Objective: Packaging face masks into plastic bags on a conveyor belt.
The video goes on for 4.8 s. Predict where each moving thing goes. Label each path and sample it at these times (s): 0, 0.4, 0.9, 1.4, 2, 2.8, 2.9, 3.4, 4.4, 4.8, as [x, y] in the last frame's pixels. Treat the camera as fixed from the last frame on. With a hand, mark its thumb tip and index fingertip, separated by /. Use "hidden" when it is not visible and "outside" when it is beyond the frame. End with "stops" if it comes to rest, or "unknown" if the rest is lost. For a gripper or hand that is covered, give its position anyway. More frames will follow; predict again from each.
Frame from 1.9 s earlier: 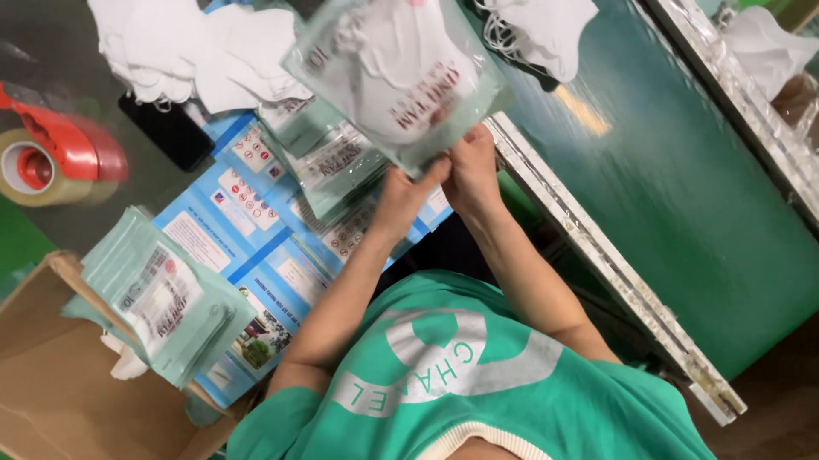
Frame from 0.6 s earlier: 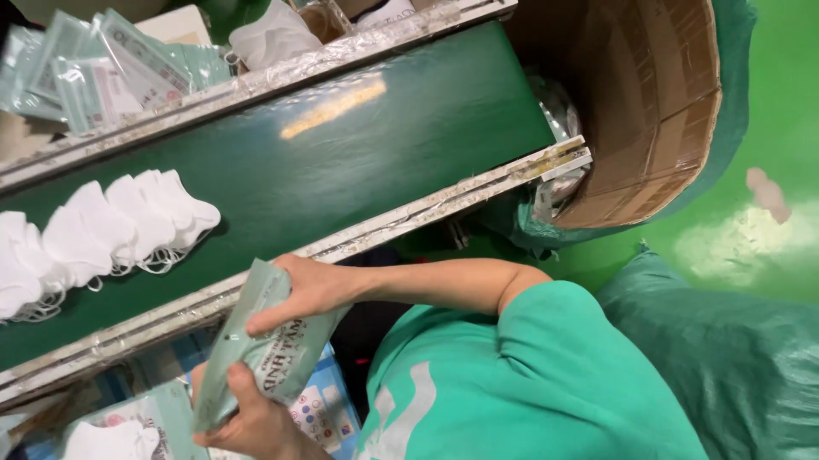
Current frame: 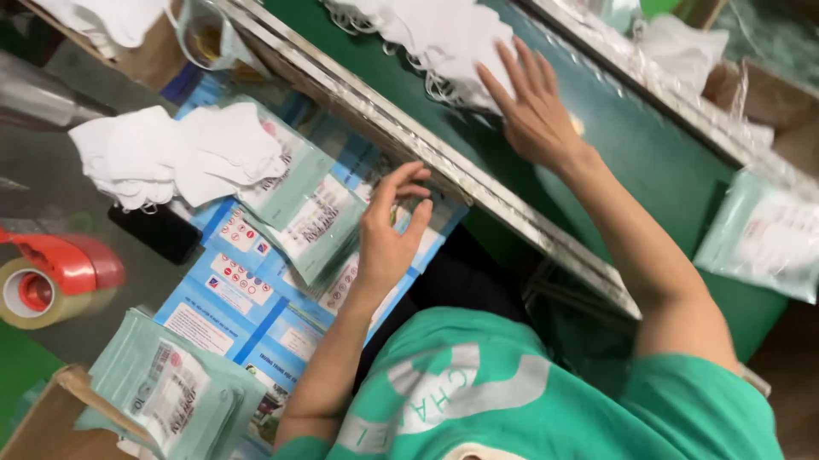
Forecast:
stack of white face masks: [463, 51] [441, 118] [531, 161] [532, 151] [493, 122] [370, 220] [377, 216] [376, 211] [396, 236] [405, 263]
mint printed plastic mask bag: hidden hidden hidden hidden [297, 166] [315, 194] [303, 188] [282, 164] [399, 219] [400, 249]
stack of white face masks: hidden hidden hidden hidden hidden hidden hidden hidden [357, 14] outside
left hand: [426, 201]/[417, 163] [448, 146]/[430, 97] [524, 199]/[506, 102] [515, 177]/[510, 110] [313, 183]/[313, 179] [362, 213]/[360, 213] [368, 219]/[361, 219] [344, 200]/[318, 182] [327, 212]/[331, 202] [366, 217]/[366, 218]
right hand: [518, 108]/[480, 65] [489, 130]/[460, 102] [521, 186]/[580, 112] [545, 172]/[575, 125] [516, 144]/[535, 123] [367, 203]/[374, 172] [378, 193]/[382, 172] [392, 187]/[393, 165] [448, 180]/[454, 169] [453, 189]/[451, 190]

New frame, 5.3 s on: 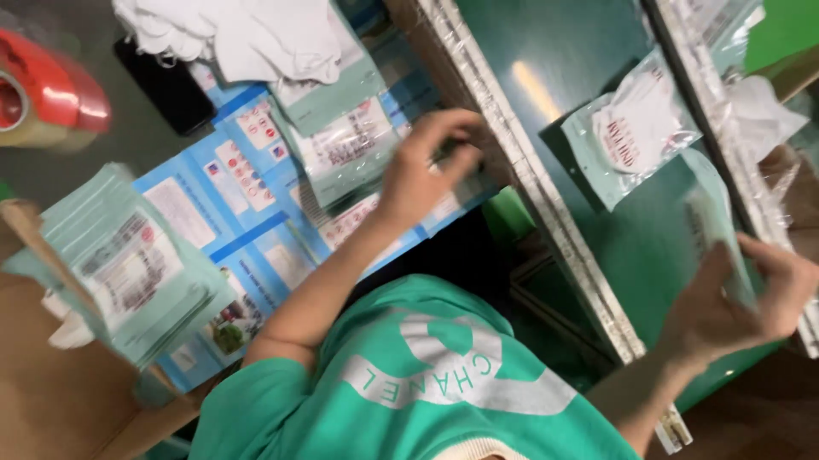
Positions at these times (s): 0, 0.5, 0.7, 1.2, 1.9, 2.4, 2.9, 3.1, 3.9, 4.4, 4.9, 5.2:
stack of white face masks: [706, 230] [739, 270] [739, 270] [739, 270] hidden hidden hidden hidden hidden hidden hidden hidden
mint printed plastic mask bag: [717, 230] [743, 266] [743, 266] [743, 266] [743, 266] hidden hidden hidden hidden hidden hidden hidden
stack of white face masks: outside outside outside [547, 55] [569, 75] [417, 89] [398, 152] [425, 139] [403, 79] [452, 150] [481, 210] [505, 207]
mint printed plastic mask bag: hidden hidden hidden hidden [303, 74] [309, 101] [348, 107] [355, 83] [395, 79] [453, 144] [483, 193] [511, 188]
left hand: [476, 158]/[474, 125] [439, 139]/[438, 100] [440, 77]/outside [522, 111]/outside [504, 109]/[515, 48] [329, 116]/[331, 104] [372, 113]/[368, 111] [420, 135]/[412, 131] [467, 184]/[467, 172] [423, 166]/[423, 151] [441, 166]/[441, 167] [471, 188]/[471, 175]
right hand: [715, 235]/[720, 240] outside outside [541, 96]/[586, 24] [579, 97]/[592, 70] [440, 84]/[432, 72] [405, 134]/[416, 122] [429, 121]/[441, 101] [455, 127]/[445, 122] [496, 150]/[515, 127] [539, 150]/[536, 156] [532, 176]/[527, 167]

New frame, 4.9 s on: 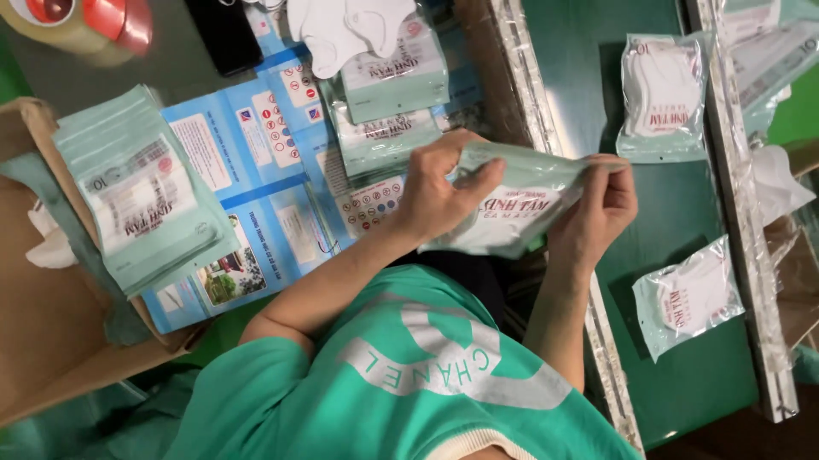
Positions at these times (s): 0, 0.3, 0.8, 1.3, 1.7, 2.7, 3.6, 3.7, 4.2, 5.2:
stack of white face masks: [509, 215] [525, 216] [721, 410] stops
mint printed plastic mask bag: [514, 198] [537, 199] [724, 392] stops
stack of white face masks: hidden hidden hidden outside [594, 117] [447, 145] [267, 233] [254, 237] [414, 185] [622, 188]
left hand: [492, 159]/[489, 161] [517, 187]/[518, 175] [351, 69]/[343, 21] [395, 112]/[396, 66] [567, 98]/[579, 82] [450, 166]/[448, 150] [267, 247]/[251, 222] [257, 243]/[234, 216] [406, 194]/[401, 149] [575, 197]/[611, 144]
right hand: [586, 165]/[582, 170] [571, 190]/[567, 180] [561, 128]/[589, 65] outside [602, 145]/[654, 83] [521, 126]/[534, 90] [289, 124]/[280, 105] [278, 127]/[268, 108] [429, 211]/[450, 131] [616, 200]/[622, 183]

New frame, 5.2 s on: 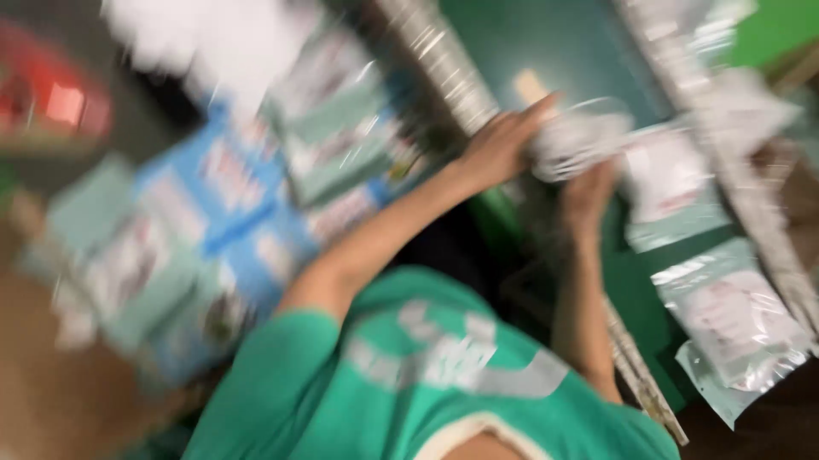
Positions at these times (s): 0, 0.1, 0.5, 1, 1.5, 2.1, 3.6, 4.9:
stack of white face masks: [580, 141] [586, 146] [533, 90] [385, 131] [402, 128] [370, 82] [463, 213] [641, 254]
mint printed plastic mask bag: [326, 77] [326, 77] [322, 98] [320, 98] [357, 52] [337, 43] [472, 200] [661, 247]
thin stack of empty mint plastic bags: [326, 82] [326, 82] [326, 82] [326, 82] [326, 82] [326, 82] [326, 82] [304, 98]
loose pile of white face masks: [243, 45] [243, 45] [243, 45] [243, 45] [243, 45] [243, 45] hidden [227, 57]
left hand: [532, 156]/[553, 94] [509, 155]/[516, 104] [333, 139]/[336, 136] [343, 136]/[341, 116] [358, 132]/[349, 127] [372, 119]/[363, 92] [423, 186]/[422, 178] [181, 46]/[128, 29]
right hand: [580, 155]/[584, 138] [583, 159]/[603, 138] [517, 123]/[532, 100] [381, 125]/[383, 108] [403, 114]/[412, 96] [396, 118]/[388, 107] [478, 186]/[475, 190] [286, 52]/[285, 4]

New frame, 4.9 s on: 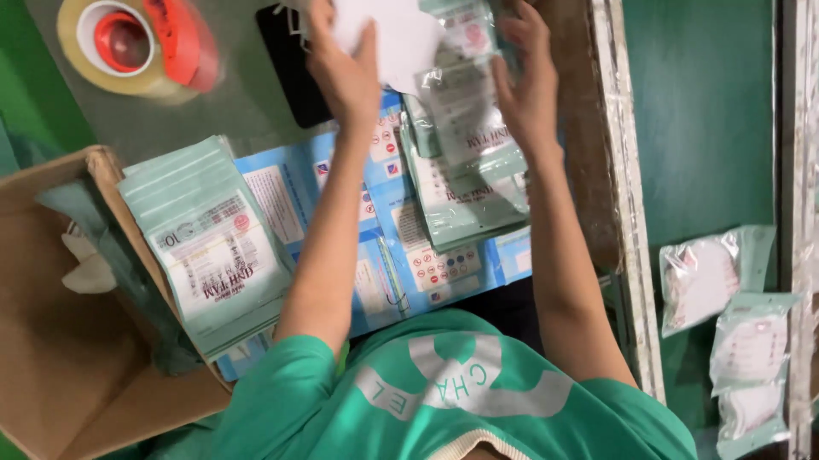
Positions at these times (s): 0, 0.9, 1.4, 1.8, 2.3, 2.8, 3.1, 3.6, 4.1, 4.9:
stack of white face masks: hidden hidden hidden outside outside [761, 238] [743, 253] [743, 262] [750, 231] [545, 201]
mint printed plastic mask bag: hidden [465, 100] [472, 151] [487, 136] [487, 136] [487, 136] [487, 136] [487, 136] [487, 136] [552, 148]
stack of empty mint plastic bags: [467, 194] [467, 194] [474, 174] [510, 150] stops
thin stack of empty mint plastic bags: [471, 109] [478, 120] [489, 174] hidden hidden hidden hidden hidden hidden hidden
loose pile of white face masks: [390, 36] [366, 11] stops
left hand: [371, 26]/outside [407, 77]/[389, 70] [413, 115]/[379, 89] [430, 146]/[394, 100] [643, 101]/[691, 3] [746, 236]/[802, 192] [733, 256]/[815, 204] [716, 279]/[806, 213] [652, 207]/[672, 192] [533, 190]/[546, 182]
right hand: [490, 66]/[517, 17] [508, 100]/[522, 77] [527, 166]/[549, 129] outside [695, 24]/outside [757, 262]/outside [760, 264]/outside [726, 276]/outside [767, 255]/[805, 238] [583, 203]/[583, 188]

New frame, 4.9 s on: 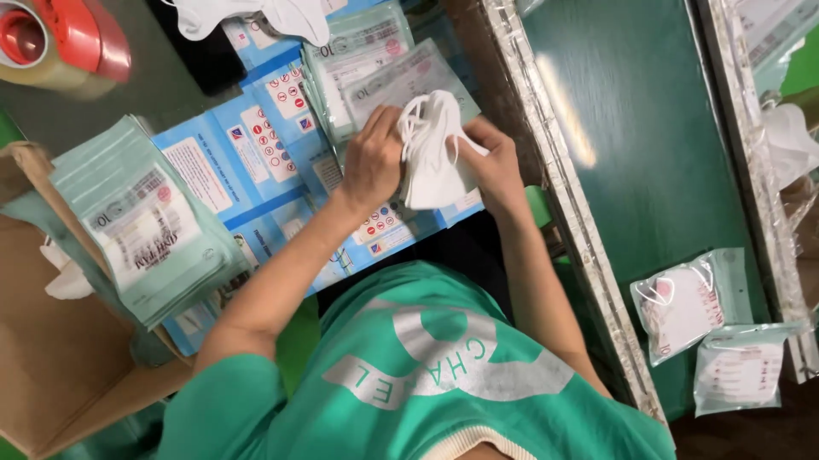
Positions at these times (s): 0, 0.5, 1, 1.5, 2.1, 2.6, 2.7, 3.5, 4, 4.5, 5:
stack of white face masks: [435, 151] [463, 136] [453, 118] [488, 146] [504, 204] [552, 226] [652, 213] [617, 202] stops
mint printed plastic mask bag: [407, 87] [456, 58] [395, 48] [503, 147] [517, 188] [560, 220] [663, 211] [610, 194] stops
stack of empty mint plastic bags: [356, 74] [356, 74] [356, 74] [356, 74] [356, 74] [356, 74] [356, 74] [363, 140] [344, 144] [348, 170] [345, 159]
left hand: [401, 134]/[409, 122] [435, 146]/[433, 139] [442, 124]/[436, 107] [487, 175]/[488, 136] [475, 162]/[470, 160] [483, 206]/[480, 178] [402, 176]/[374, 140] [332, 153]/[330, 140] [328, 166]/[337, 148] [324, 177]/[318, 158] [322, 170]/[297, 149]
right hand: [452, 139]/[455, 126] [492, 126]/[503, 105] [486, 147]/[475, 136] [513, 170]/[524, 152] [579, 147]/[574, 149] [606, 207]/[619, 199] [671, 220]/[682, 228] [440, 120]/[440, 96] [379, 107]/[384, 106] outside outside

